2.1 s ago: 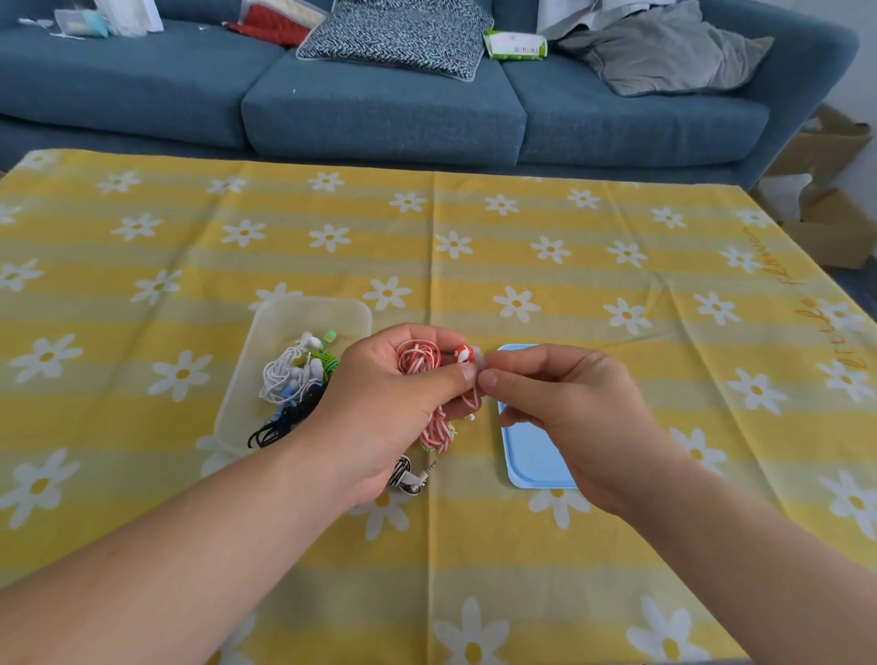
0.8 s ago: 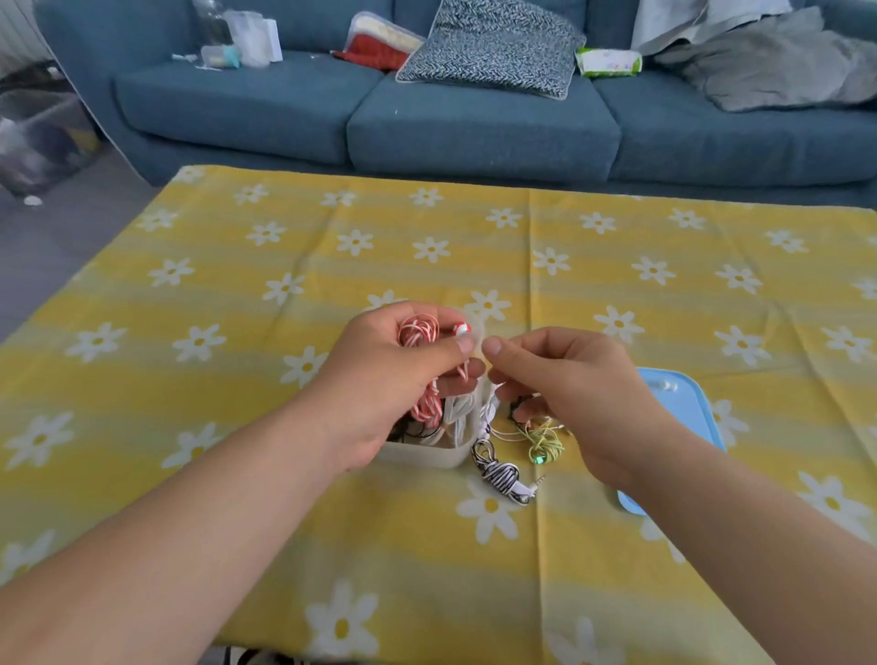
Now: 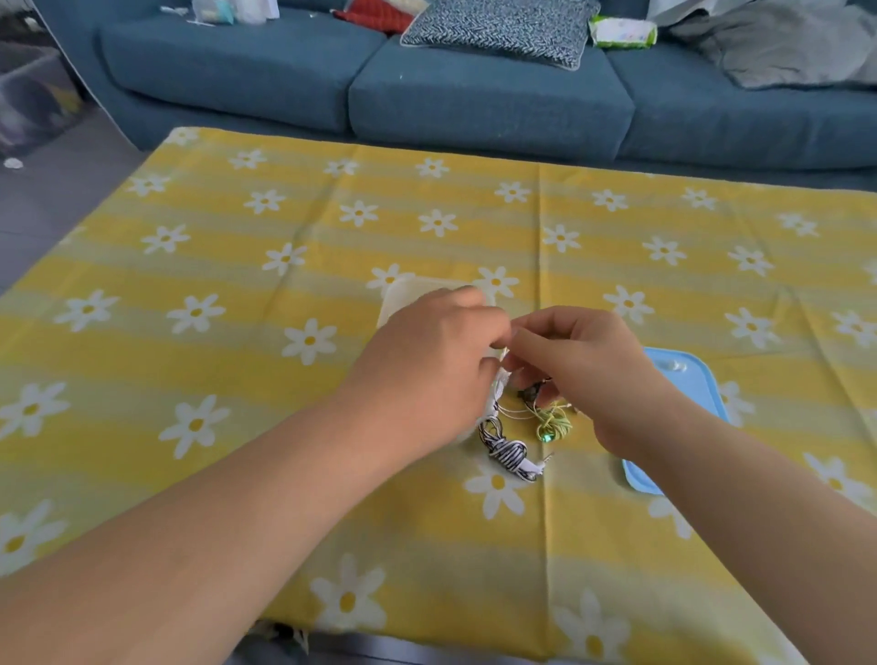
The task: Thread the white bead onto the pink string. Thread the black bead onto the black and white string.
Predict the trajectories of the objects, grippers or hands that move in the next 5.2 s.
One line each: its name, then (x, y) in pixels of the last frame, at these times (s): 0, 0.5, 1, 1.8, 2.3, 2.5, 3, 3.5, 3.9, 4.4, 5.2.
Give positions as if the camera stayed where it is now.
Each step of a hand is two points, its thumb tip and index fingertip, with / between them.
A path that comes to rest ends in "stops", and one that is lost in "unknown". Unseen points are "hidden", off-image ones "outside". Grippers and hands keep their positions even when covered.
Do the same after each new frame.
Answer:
black and white striped earphones: (508, 454) (541, 425) (584, 388) (571, 407) (589, 397) (590, 397) (603, 404) (603, 391) (580, 422) (575, 416) (593, 386)
black ear tip: hidden hidden hidden hidden hidden hidden hidden hidden (659, 407) (654, 404) (641, 362)
left hand: (490, 354)/(499, 348) (519, 466)/(536, 448) (645, 358)/(629, 366) (618, 399)/(624, 387) (610, 370)/(627, 363) (607, 372)/(624, 351) (619, 380)/(636, 373) (619, 372)/(633, 364) (616, 396)/(629, 384) (607, 387)/(620, 371) (610, 365)/(627, 351)
right hand: (512, 339)/(506, 343) (595, 443)/(596, 466) (648, 461)/(601, 420) (621, 415)/(599, 403) (635, 403)/(617, 388) (642, 399)/(623, 388) (641, 403)/(632, 405) (640, 394)/(612, 394) (710, 382)/(695, 380) (668, 402)/(657, 406) (647, 376)/(626, 365)

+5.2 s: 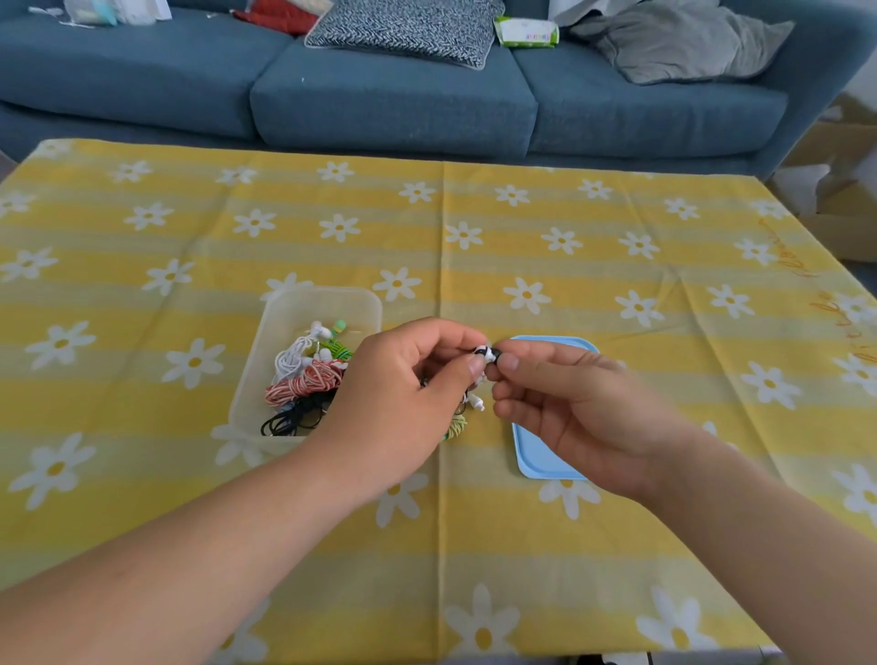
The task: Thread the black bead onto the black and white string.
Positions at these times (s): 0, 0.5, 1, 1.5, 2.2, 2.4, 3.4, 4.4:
black and white striped earphones: (473, 381) (476, 387) (474, 380) (469, 395) (471, 388) (462, 394) (465, 403) (449, 434)
black ear tip: (496, 355) (494, 356) (496, 355) (491, 356) (483, 355) (478, 345) hidden hidden
left hand: (474, 361)/(487, 345) (473, 362)/(482, 331) (475, 368)/(485, 351) (471, 366)/(481, 351) (472, 363)/(473, 351) (467, 355)/(467, 333) (467, 367)/(482, 366) (462, 377)/(488, 371)
right hand: (506, 368)/(489, 359) (499, 373)/(487, 360) (502, 375)/(491, 362) (498, 378)/(488, 368) (498, 372)/(488, 364) (505, 373)/(491, 355) (491, 376)/(484, 381) (527, 397)/(528, 392)

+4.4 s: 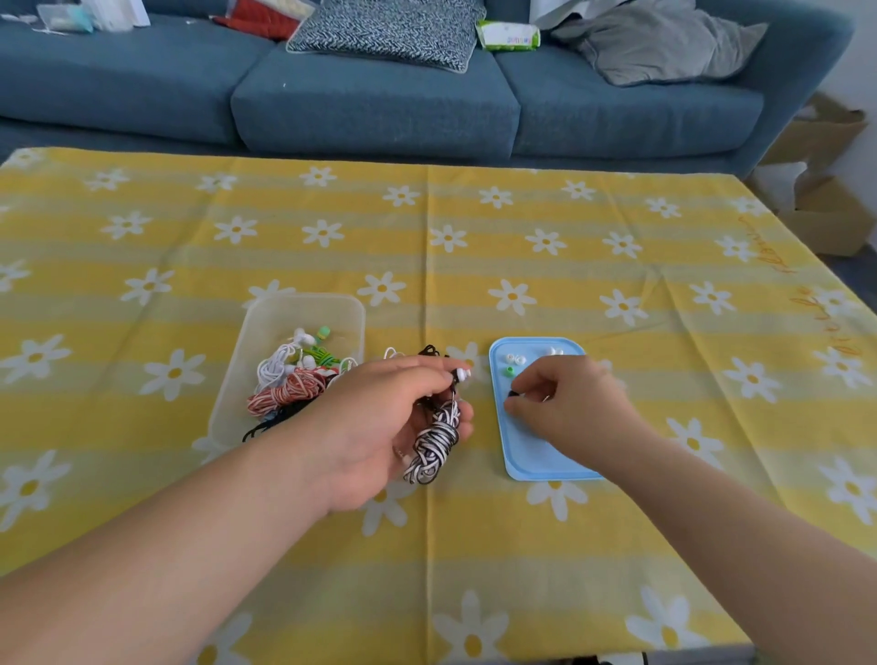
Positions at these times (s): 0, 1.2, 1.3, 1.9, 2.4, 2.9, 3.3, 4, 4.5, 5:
black and white striped earphones: (434, 439) (400, 402) (404, 411) (453, 433) (441, 448) (458, 431) (461, 432) (455, 422) (458, 430) (451, 438)
black ear tip: hidden hidden hidden hidden (463, 478) (484, 460) (495, 461) (477, 450) (475, 458) (464, 476)
black ear tip: (514, 395) (462, 370) (462, 370) (476, 365) (483, 366) (486, 362) (484, 360) (470, 351) (481, 352) (476, 364)
left hand: (446, 381)/(472, 375) (414, 333)/(420, 321) (432, 334)/(429, 334) (475, 392)/(472, 364) (463, 388)/(465, 382) (459, 373)/(463, 356) (463, 378)/(470, 358) (457, 368)/(459, 352) (463, 373)/(467, 356) (461, 380)/(466, 364)
right hand: (513, 399)/(515, 394) (461, 373)/(461, 378) (464, 371)/(461, 375) (478, 370)/(468, 369) (494, 368)/(488, 363) (486, 380)/(482, 364) (488, 381)/(485, 361) (487, 363)/(475, 353) (487, 374)/(481, 367) (480, 378)/(479, 374)

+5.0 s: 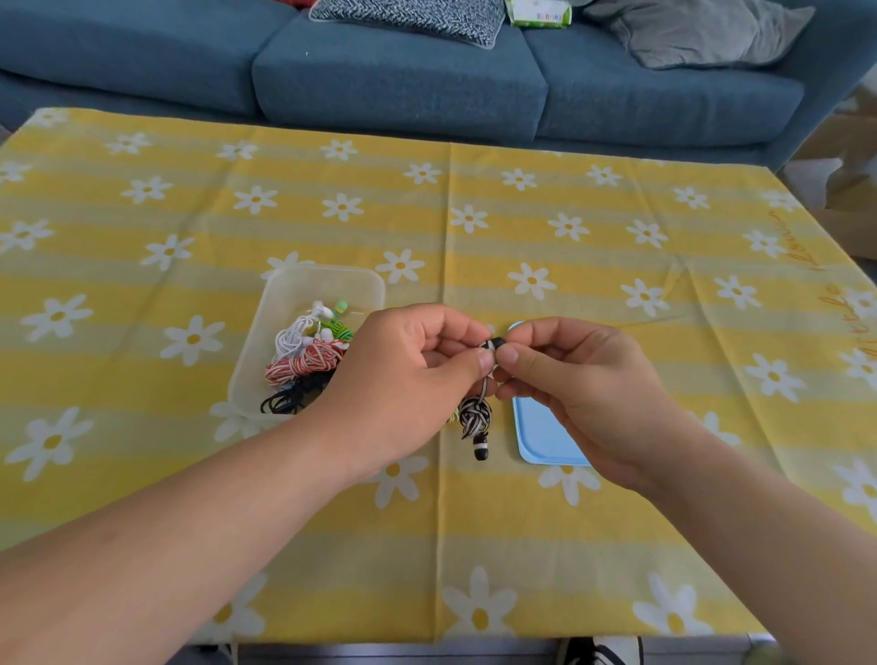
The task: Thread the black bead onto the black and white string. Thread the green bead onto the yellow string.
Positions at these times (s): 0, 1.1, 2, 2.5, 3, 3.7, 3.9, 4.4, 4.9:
black and white striped earphones: (474, 413) (458, 391) (291, 311) (321, 299) (338, 292) stops
yellow earphones: (449, 409) (449, 409) (449, 409) (449, 409) (447, 378) (445, 324) (424, 289) (432, 315) (439, 331)
black ear tip: (481, 454) (465, 425) hidden hidden hidden hidden hidden hidden hidden
black ear tip: (499, 343) (472, 322) hidden hidden hidden hidden hidden hidden hidden
left hand: (483, 358)/(488, 342) (472, 341)/(485, 311) (306, 289)/(302, 276) (310, 316)/(329, 296) (467, 395)/(453, 389) (457, 274)/(463, 317) (477, 292)/(462, 296) (479, 332)/(476, 313) (482, 343)/(482, 337)
right hand: (502, 357)/(500, 354) (507, 370)/(481, 327) (319, 289)/(345, 288) (406, 293)/(365, 274) (517, 373)/(492, 374) (462, 420)/(459, 354) (455, 408)/(436, 380) (487, 342)/(465, 345) (502, 351)/(483, 345)

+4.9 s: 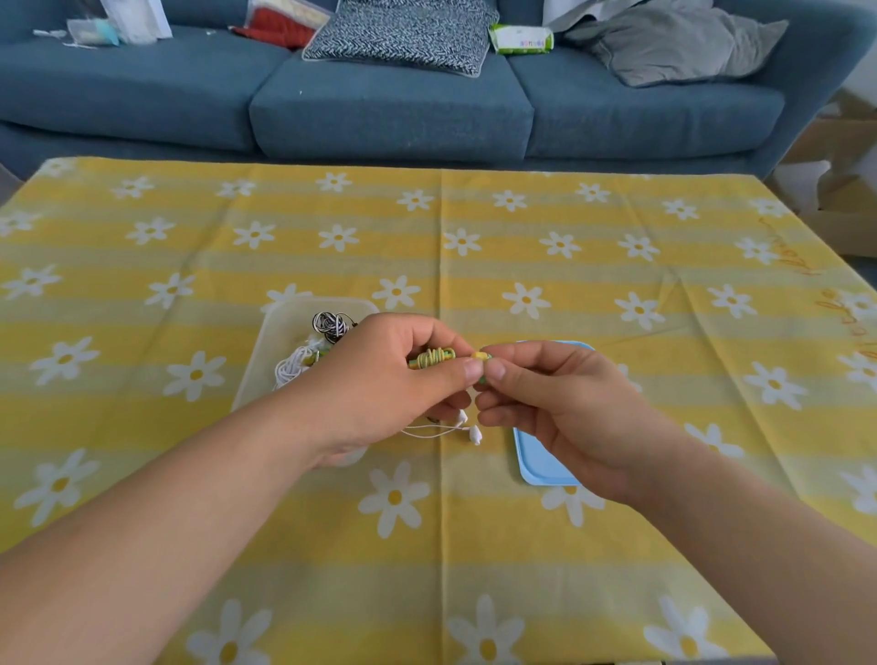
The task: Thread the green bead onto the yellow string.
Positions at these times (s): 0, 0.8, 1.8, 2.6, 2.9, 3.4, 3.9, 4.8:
green ear tip: hidden hidden (535, 376) (496, 336) (494, 338) (484, 335) (488, 335) (468, 338)
left hand: (475, 369)/(475, 363) (477, 359)/(483, 351) (481, 369)/(482, 363) (473, 346)/(475, 337) (473, 344)/(474, 336) (466, 339)/(467, 332) (473, 344)/(474, 337) (458, 353)/(452, 341)
right hand: (494, 376)/(477, 370) (490, 384)/(482, 381) (544, 380)/(540, 386) (506, 355)/(493, 343) (502, 355)/(488, 342) (494, 354)/(481, 339) (493, 352)/(483, 347) (550, 376)/(537, 370)

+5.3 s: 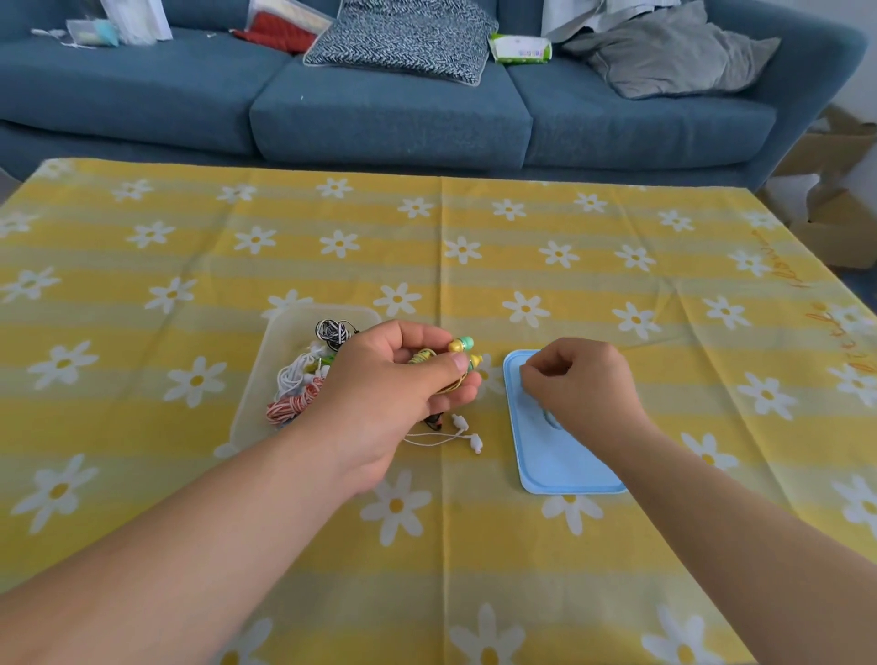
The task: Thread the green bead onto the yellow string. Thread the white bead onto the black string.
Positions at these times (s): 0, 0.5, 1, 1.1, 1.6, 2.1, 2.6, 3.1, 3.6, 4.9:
yellow earphones: (425, 357) (429, 356) (421, 353) (419, 353) (416, 354) (422, 357) (396, 354) (281, 394) (332, 443) hidden
black earphones: (434, 420) (434, 420) (434, 420) (434, 420) (434, 420) (434, 420) (434, 420) (434, 420) (434, 420) (484, 402)
green ear tip: (467, 343) (475, 339) (469, 331) (468, 331) (463, 329) (472, 334) (449, 334) hidden hidden hidden
green ear tip: (510, 370) (490, 352) (484, 348) (481, 347) (474, 348) (484, 351) (457, 351) hidden hidden hidden
left hand: (462, 366)/(452, 347) (469, 366)/(453, 340) (463, 358)/(451, 335) (462, 356)/(450, 333) (457, 357)/(448, 333) (463, 361)/(454, 337) (439, 361)/(427, 337) (312, 419)/(326, 390) (318, 411)/(345, 413) (504, 376)/(501, 372)
right hand: (535, 373)/(533, 379) (499, 371)/(484, 355) (495, 370)/(485, 356) (493, 367)/(481, 354) (484, 367)/(477, 355) (498, 361)/(489, 352) (467, 367)/(458, 352) (363, 370)/(363, 375) (392, 365)/(385, 364) (505, 430)/(478, 372)

